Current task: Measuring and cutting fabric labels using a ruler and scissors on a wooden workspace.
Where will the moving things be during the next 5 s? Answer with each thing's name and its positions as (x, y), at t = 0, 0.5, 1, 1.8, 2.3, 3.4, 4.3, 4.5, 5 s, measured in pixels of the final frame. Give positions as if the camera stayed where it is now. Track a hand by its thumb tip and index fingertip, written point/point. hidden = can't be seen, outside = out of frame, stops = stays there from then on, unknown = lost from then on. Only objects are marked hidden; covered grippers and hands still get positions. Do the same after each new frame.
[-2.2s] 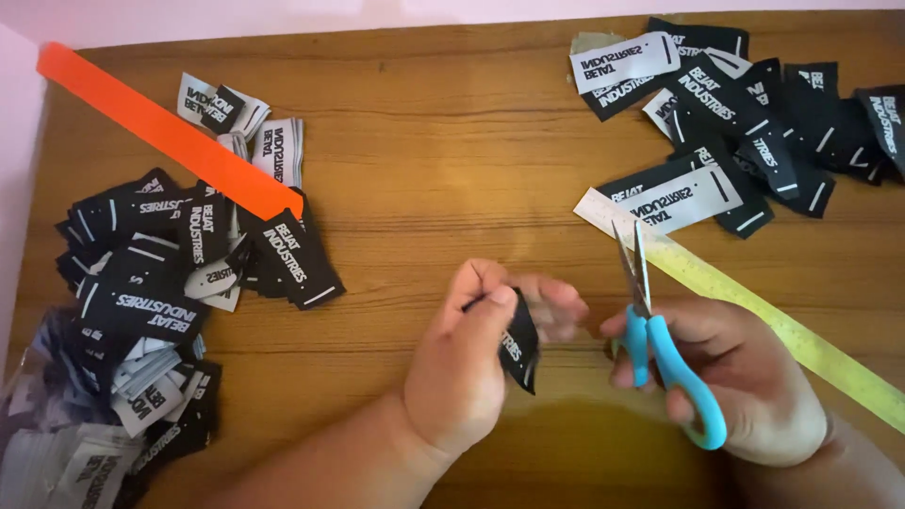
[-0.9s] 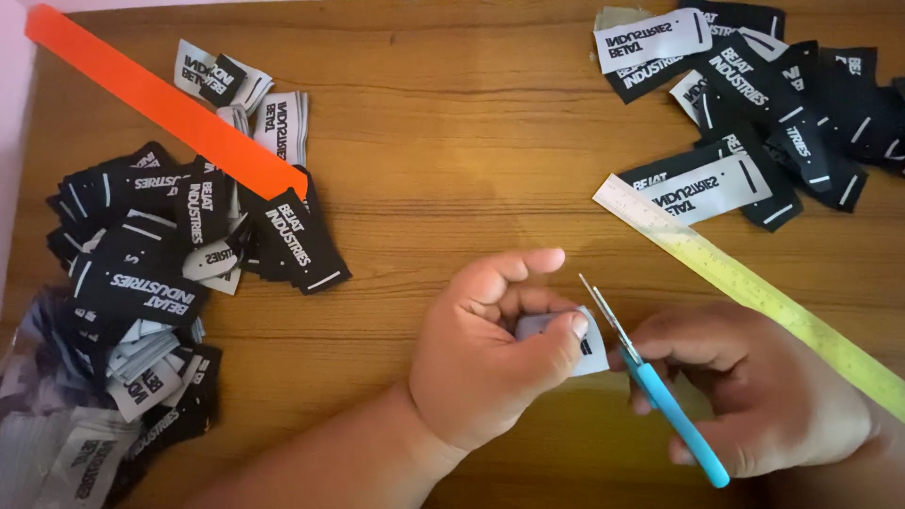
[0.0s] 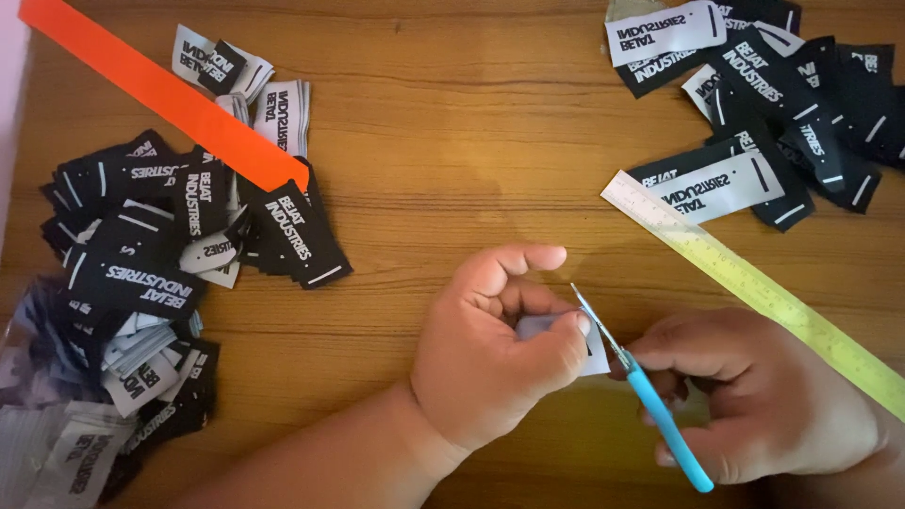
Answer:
blue-handled scissors: (633, 373) (628, 370) (634, 342) (604, 361) stops
steel ruler: (769, 300) (769, 300) (769, 300) (769, 300) (772, 312) (747, 301) (758, 306) (768, 306) (779, 300)
black fabric label: (571, 344) (571, 344) (570, 334) (520, 305) (522, 309) (527, 308) (549, 335) (554, 336) (573, 321)
left hand: (576, 324)/(558, 265) (578, 321)/(560, 268) (566, 309)/(553, 269) (494, 238)/(541, 236) (541, 271)/(551, 255) (504, 269)/(561, 244) (552, 289)/(589, 257) (561, 293)/(594, 261) (571, 310)/(601, 265)
right hand: (652, 461)/(616, 394) (640, 444)/(619, 402) (615, 397)/(616, 386) (682, 311)/(645, 277) (750, 314)/(726, 246) (663, 316)/(694, 291) (669, 313)/(706, 293) (677, 313)/(709, 290) (690, 304)/(724, 292)

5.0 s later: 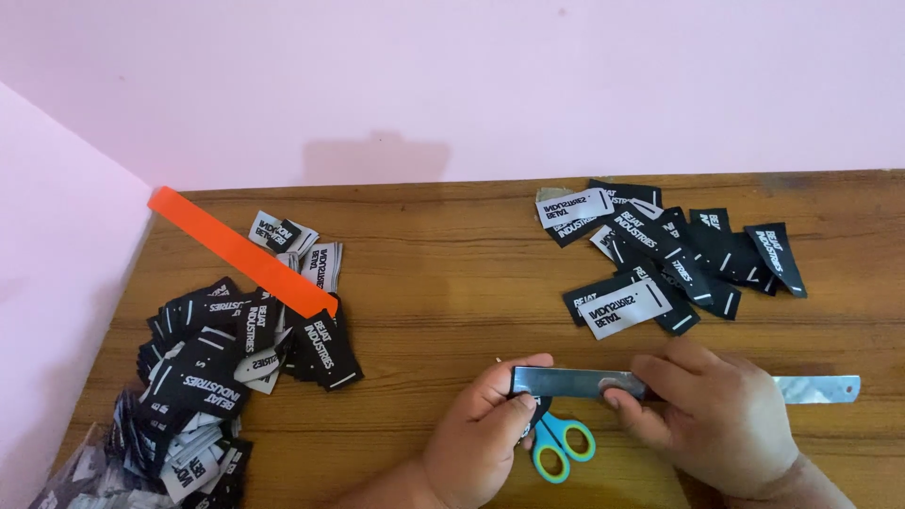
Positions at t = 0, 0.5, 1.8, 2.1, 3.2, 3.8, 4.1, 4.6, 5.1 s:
black fabric label: (534, 407) (532, 410) (518, 397) (538, 411) (557, 397) (552, 391) (548, 390) (548, 384) (643, 273)
left hand: (530, 397)/(551, 363) (526, 394)/(553, 368) (522, 378)/(506, 375) (534, 397)/(534, 388) (517, 376)/(511, 395) (514, 379)/(505, 391) (510, 374)/(502, 389) (507, 371)/(504, 383) (540, 393)/(539, 385)
right hand: (613, 389)/(636, 379) (608, 393)/(631, 377) (616, 367)/(642, 373) (573, 469)/(564, 413) (601, 400)/(610, 417) (600, 391)/(607, 411) (600, 398)/(603, 405) (605, 396)/(605, 393) (608, 380)/(607, 345)

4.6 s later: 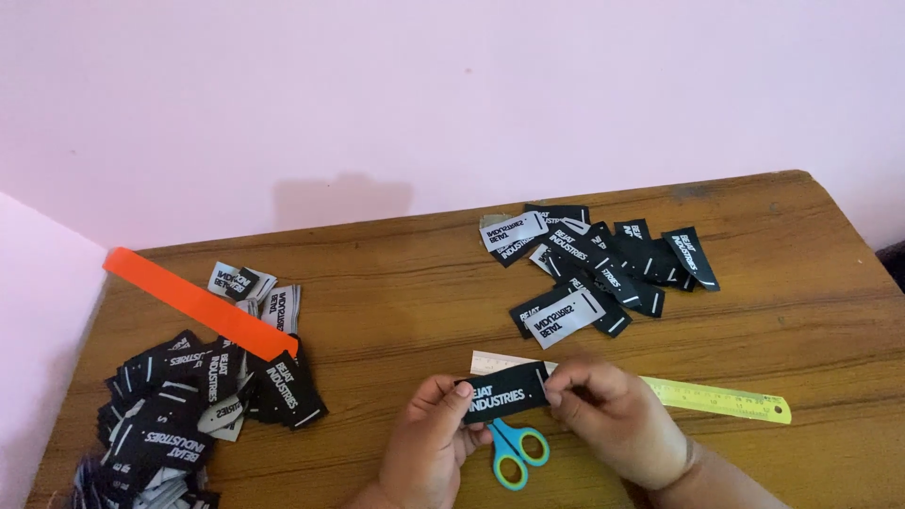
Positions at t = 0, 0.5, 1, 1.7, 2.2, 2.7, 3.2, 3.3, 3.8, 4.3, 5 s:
steel ruler: (631, 387) (628, 383) (628, 395) (645, 411) (622, 393) (643, 406) (624, 400) (629, 394) (655, 354) (659, 346) (687, 341)
black fabric label: (503, 393) (576, 283) stops
black fabric label: (293, 389) (293, 389) (293, 389) (293, 389) (294, 381) (292, 360) (406, 366) (445, 385) (519, 369) (522, 361) (512, 352)
left hand: (464, 386)/(463, 397) (494, 402)/(493, 395) (508, 417)/(508, 410) (491, 430)/(489, 415) (304, 388)/(260, 364) (283, 334)/(276, 349) (404, 343)/(402, 333) (442, 356)/(449, 346) (496, 329)/(520, 331) (517, 343)/(510, 326) (492, 321)/(503, 322)
right hand: (551, 396)/(551, 394) (554, 382)/(551, 350) (589, 413)/(571, 362) (601, 427)/(573, 374) (573, 389)/(582, 380) (562, 393)/(553, 369) (536, 409)/(551, 373) (541, 404)/(550, 367) (564, 372)/(564, 340) (559, 368)/(573, 325) (526, 442)/(556, 440)

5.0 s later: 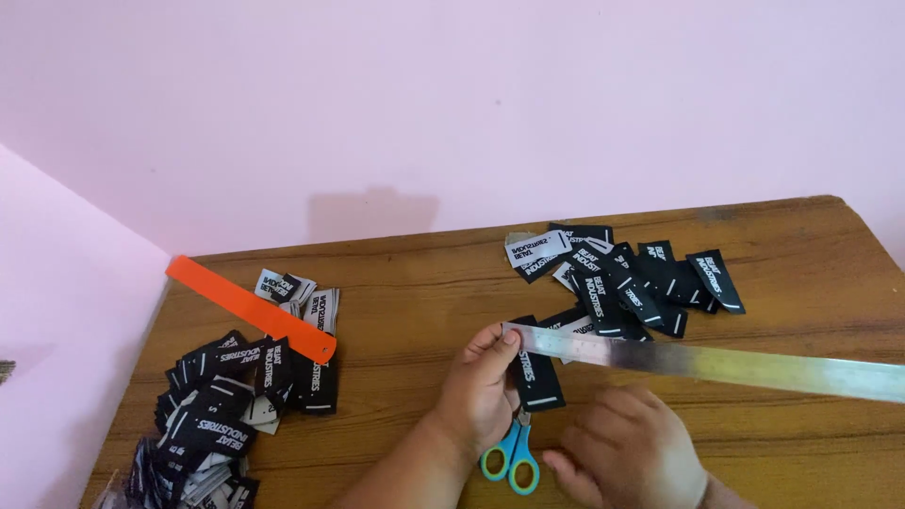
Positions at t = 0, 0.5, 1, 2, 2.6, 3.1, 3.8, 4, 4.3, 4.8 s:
steel ruler: (707, 363) (713, 438) (721, 415) (713, 408) (712, 405) (718, 403) (717, 398) (717, 398) (716, 397) (722, 392)
black fabric label: (533, 366) (566, 392) (576, 406) (575, 410) (577, 412) (578, 411) (578, 410) (578, 410) (579, 411) (584, 420)
left hand: (514, 334)/(525, 336) (556, 368)/(570, 363) (561, 386)/(568, 382) (561, 382)/(569, 374) (562, 385)/(565, 373) (561, 383)/(559, 374) (563, 384)/(560, 376) (563, 384)/(560, 376) (563, 385)/(560, 377) (561, 394)/(567, 375)
right hand: (544, 451)/(573, 452) (598, 387)/(582, 361) (610, 404)/(596, 367) (604, 403)/(604, 389) (604, 398)/(595, 387) (605, 395)/(600, 386) (601, 396)/(588, 395) (604, 398)/(598, 389) (605, 396)/(602, 397) (608, 410)/(605, 384)

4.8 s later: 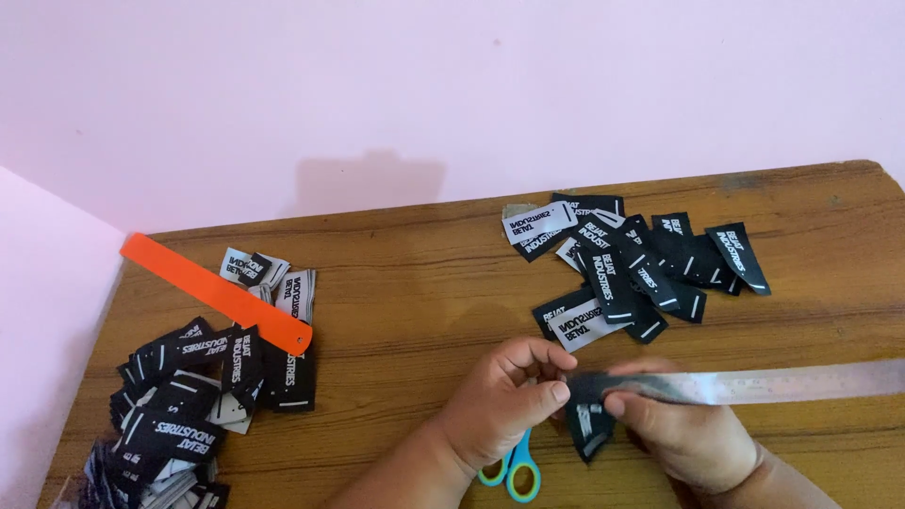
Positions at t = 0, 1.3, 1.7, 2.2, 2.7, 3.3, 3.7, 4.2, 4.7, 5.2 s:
steel ruler: (747, 386) (740, 394) (737, 381) (738, 380) (731, 379) (728, 372) stops
black fabric label: (588, 416) (593, 368) (589, 370) (588, 368) stops
left hand: (564, 390)/(572, 368) (557, 367)/(544, 365) (554, 363)/(540, 358) (551, 358)/(543, 347) (545, 352)/(534, 347) (545, 352)/(531, 342) (544, 349)/(534, 342) stops
right hand: (615, 403)/(612, 374) (625, 381)/(617, 372) (639, 368)/(624, 356) (629, 360)/(607, 384) (623, 376)/(625, 354) (626, 362)/(622, 364) (622, 362)/(599, 366) (629, 366)/(625, 355) (634, 369)/(636, 352) (634, 369)/(635, 350)

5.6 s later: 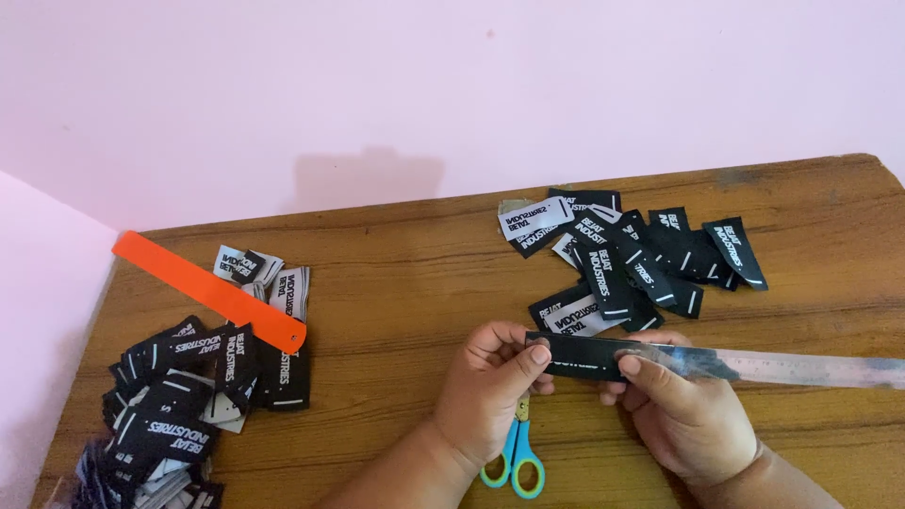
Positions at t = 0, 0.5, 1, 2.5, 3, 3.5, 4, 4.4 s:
steel ruler: (725, 365) (726, 365) (725, 364) (737, 387) (743, 387) (741, 382) (749, 387) (748, 386)
black fabric label: (580, 361) (582, 360) (581, 361) (576, 391) (580, 399) stops
left hand: (543, 352)/(531, 345) (545, 354)/(534, 345) (543, 354)/(530, 342) (552, 369)/(548, 365) (563, 381)/(564, 355) (565, 385)/(564, 363) stops
right hand: (628, 364)/(629, 344) (631, 362)/(634, 347) (634, 362)/(631, 351) (618, 373)/(627, 406) (615, 376)/(596, 382) (623, 370)/(602, 381) (621, 373)/(590, 375) (616, 373)/(592, 376)

